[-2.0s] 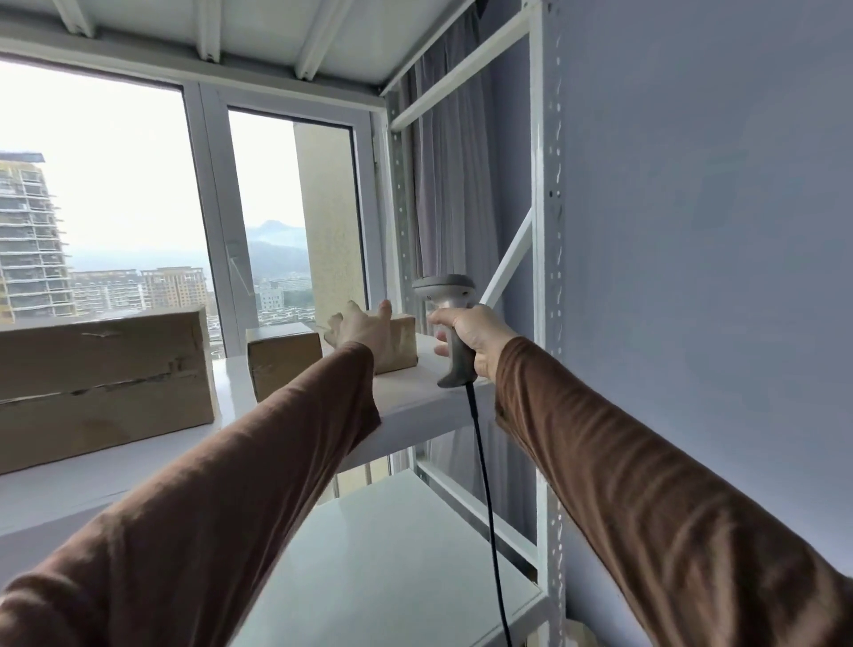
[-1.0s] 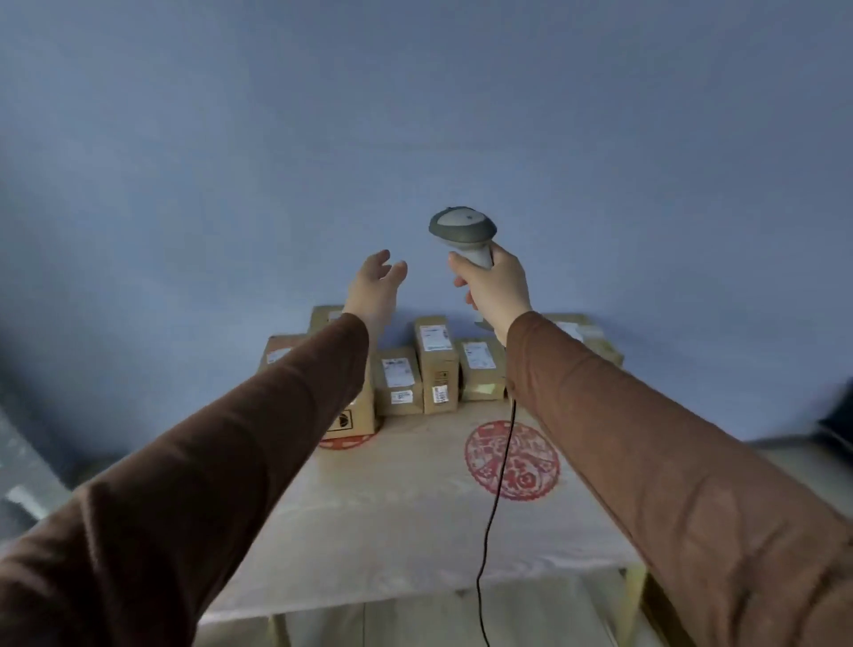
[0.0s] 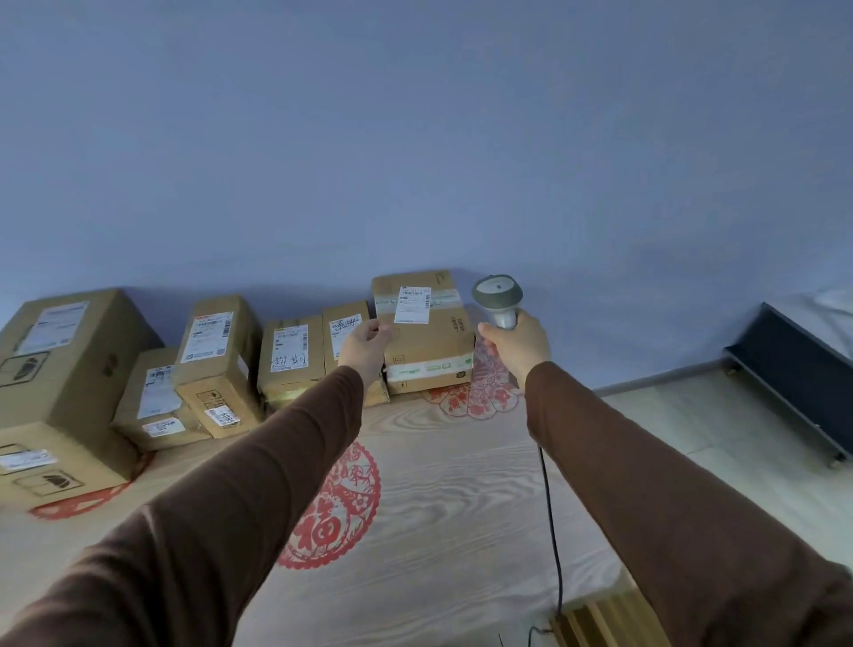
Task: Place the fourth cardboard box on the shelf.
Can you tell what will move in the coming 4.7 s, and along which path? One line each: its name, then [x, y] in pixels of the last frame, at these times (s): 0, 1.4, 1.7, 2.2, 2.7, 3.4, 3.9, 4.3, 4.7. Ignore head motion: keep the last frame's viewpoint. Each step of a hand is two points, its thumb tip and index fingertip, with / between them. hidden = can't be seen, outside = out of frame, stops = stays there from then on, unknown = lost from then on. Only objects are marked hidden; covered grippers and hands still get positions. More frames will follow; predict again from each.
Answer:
gray corded barcode scanner: [501, 310] [556, 313] [591, 314] [495, 371] [473, 343] [423, 377] hidden hidden hidden
wide cardboard box with green-printed tape: [424, 330] [453, 275] [436, 234] [283, 231] [205, 170] [68, 138] [89, 116] [123, 111] [135, 113]
left hand: [386, 326]/[381, 321] [411, 318]/[405, 307] [371, 329]/[394, 321] [70, 376]/[220, 348] outside/[126, 316] outside outside outside/[19, 292] outside/[4, 290]
right hand: [483, 324]/[489, 326] [526, 325]/[536, 317] [547, 328]/[562, 315] [428, 395]/[446, 374] [392, 376]/[415, 348] [329, 415]/[348, 385] unknown

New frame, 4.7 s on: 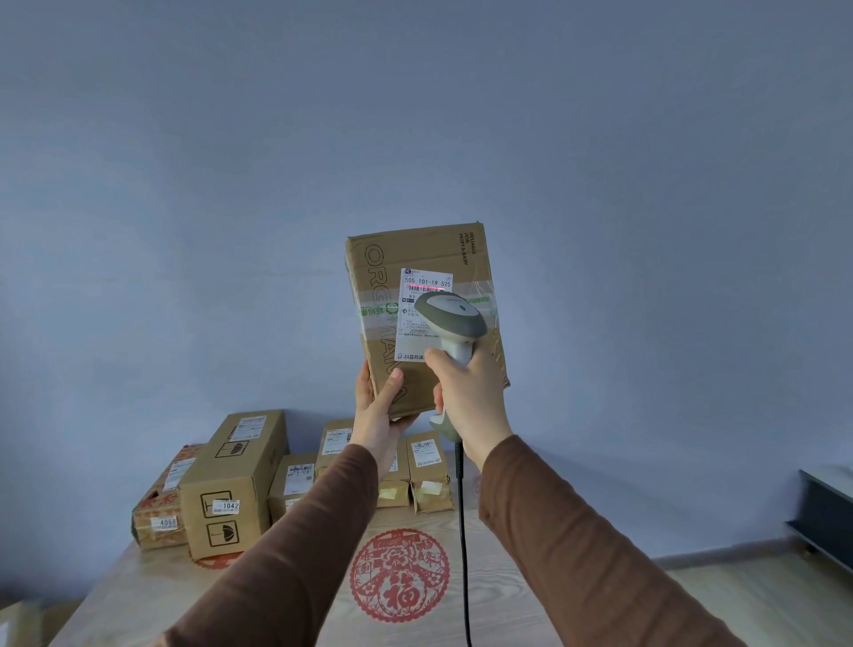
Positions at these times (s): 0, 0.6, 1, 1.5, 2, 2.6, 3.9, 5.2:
gray corded barcode scanner: [454, 339] [469, 336] [479, 339] [301, 400] outside hidden hidden hidden
wide cardboard box with green-printed tape: [421, 317] [426, 316] [359, 302] [134, 359] outside hidden hidden hidden
left hand: [404, 373]/[386, 358] [409, 372]/[390, 355] [338, 364]/[320, 353] [107, 450]/[82, 450] unknown
right hand: [431, 353]/[439, 344] [446, 352]/[452, 352] [452, 344]/[457, 347] [267, 407]/[276, 403] outside unknown

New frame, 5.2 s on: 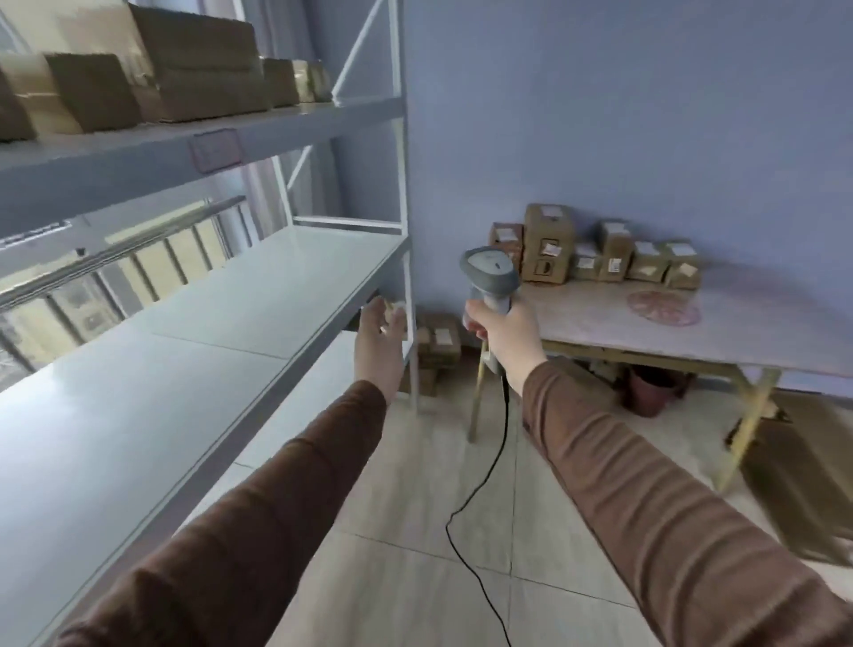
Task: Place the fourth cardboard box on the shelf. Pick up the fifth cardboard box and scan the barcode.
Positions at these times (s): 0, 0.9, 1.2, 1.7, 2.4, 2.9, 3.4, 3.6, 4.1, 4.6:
gray corded barcode scanner: [493, 292] [784, 238] [805, 222] [783, 218] [717, 252] [722, 263] [764, 234] [785, 208] [832, 158] [843, 126]
narrow cardboard box with scribbled label: [681, 264] [681, 264] [681, 264] [681, 264] [679, 262] [682, 275] [717, 235] [731, 204] [762, 146] [754, 139]
left hand: [399, 310]/[384, 298] [690, 239]/[672, 239] [707, 232]/[693, 233] [705, 234]/[693, 238] [685, 253]/[674, 258] [687, 266]/[673, 269] [716, 229]/[712, 228] [726, 199]/[716, 210] [781, 157]/[746, 159] [781, 151]/[742, 149]
right hand: [470, 305]/[473, 306] [761, 246]/[763, 245] [783, 232]/[785, 230] [767, 223]/[769, 222] [707, 250]/[707, 254] [711, 266]/[711, 268] [747, 236]/[751, 233] [765, 213]/[772, 210] [810, 165]/[813, 161] [828, 130]/[829, 129]

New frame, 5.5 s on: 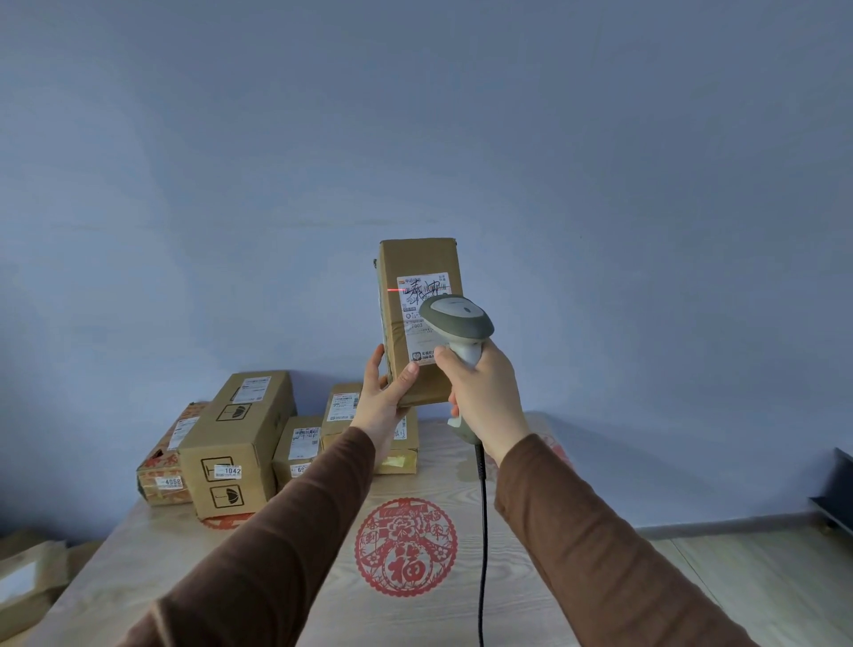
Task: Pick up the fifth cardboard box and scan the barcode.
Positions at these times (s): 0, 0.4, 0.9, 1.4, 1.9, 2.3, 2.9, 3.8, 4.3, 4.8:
gray corded barcode scanner: [461, 340] [453, 339] [229, 423] hidden hidden hidden hidden hidden hidden outside
narrow cardboard box with scribbled label: [420, 317] [386, 322] [88, 412] hidden hidden hidden hidden hidden hidden hidden
left hand: [421, 366]/[391, 344] [386, 367]/[355, 351] [79, 468]/[68, 457] unknown
right hand: [442, 344]/[445, 344] [430, 345]/[433, 349] [185, 434]/[197, 431] unknown

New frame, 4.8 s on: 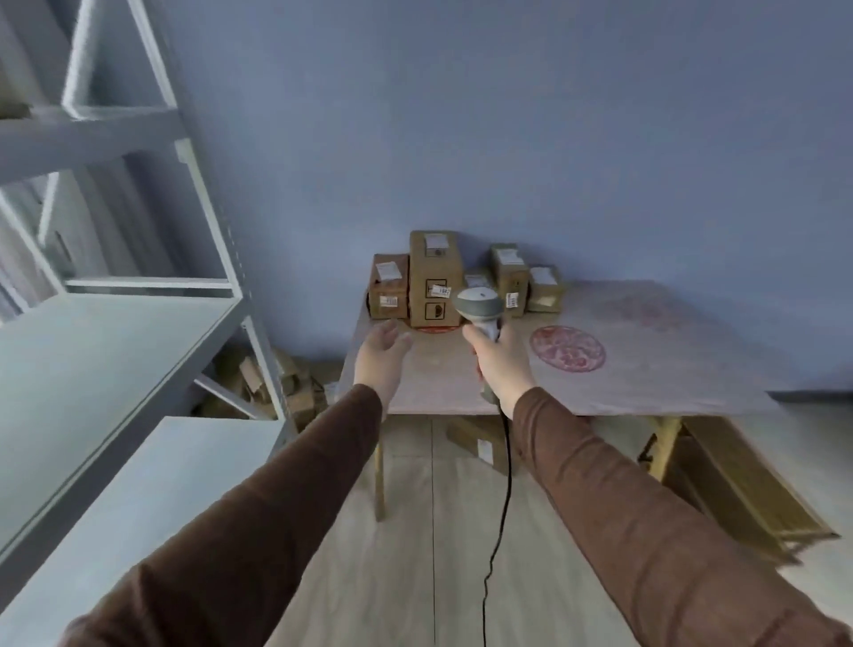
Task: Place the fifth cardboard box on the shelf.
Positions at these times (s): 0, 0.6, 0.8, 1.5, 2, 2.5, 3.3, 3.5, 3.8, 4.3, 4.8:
gray corded barcode scanner: [481, 320] [592, 265] [600, 242] [590, 256] [579, 274] [579, 277] [658, 211] [685, 179] [703, 166] [718, 136] [701, 146]
small cardboard box with yellow tape and handwriting: [544, 288] [544, 288] [544, 288] [544, 288] [541, 285] [543, 288] [593, 201] [609, 166] [624, 155] [632, 147] [627, 153]
left hand: [409, 336]/[396, 322] [530, 282]/[523, 277] [541, 265]/[534, 263] [552, 266]/[539, 266] [545, 277]/[526, 280] [542, 284]/[531, 285] [583, 209]/[576, 212] [613, 178]/[593, 176] [630, 174]/[607, 172] [646, 168]/[620, 158] [641, 174]/[617, 163]
right hand: [467, 327]/[472, 329] [575, 271]/[581, 271] [585, 249]/[593, 251] [580, 261]/[583, 262] [570, 276]/[573, 277] [569, 283]/[573, 282] [638, 218]/[640, 212] [659, 189]/[663, 177] [680, 176]/[681, 168] [702, 141]/[704, 143] [687, 150]/[688, 152]

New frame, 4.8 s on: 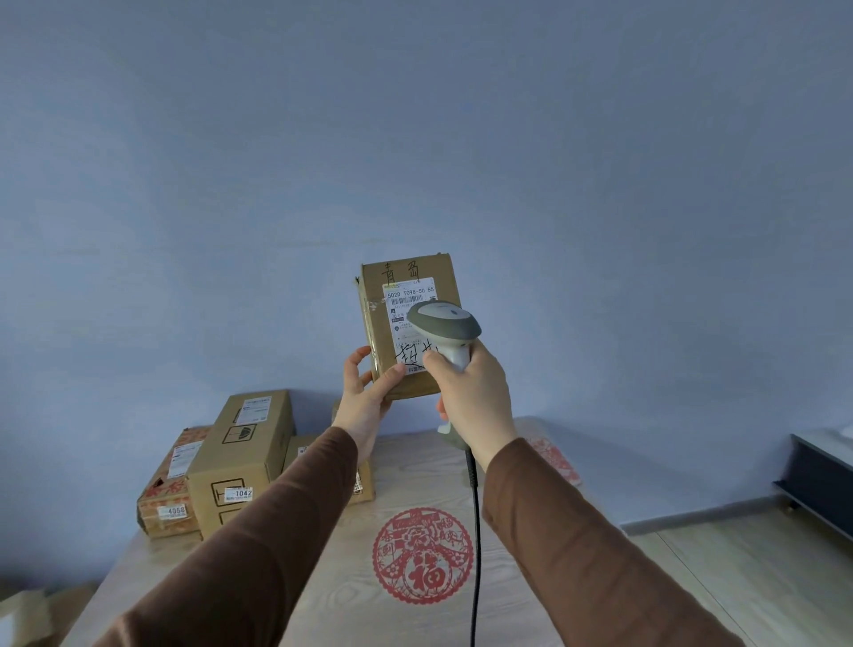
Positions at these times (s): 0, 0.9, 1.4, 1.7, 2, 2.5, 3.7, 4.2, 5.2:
gray corded barcode scanner: [449, 341] [446, 357] [285, 430] outside hidden hidden hidden hidden [184, 555]
small cardboard box with yellow tape and handwriting: [411, 324] [371, 334] [164, 421] outside hidden hidden hidden hidden hidden
left hand: [404, 367]/[380, 348] [362, 376]/[337, 355] [138, 476]/[122, 450] outside unknown
right hand: [431, 350]/[436, 350] [420, 362]/[426, 367] [247, 446]/[261, 434] outside unknown

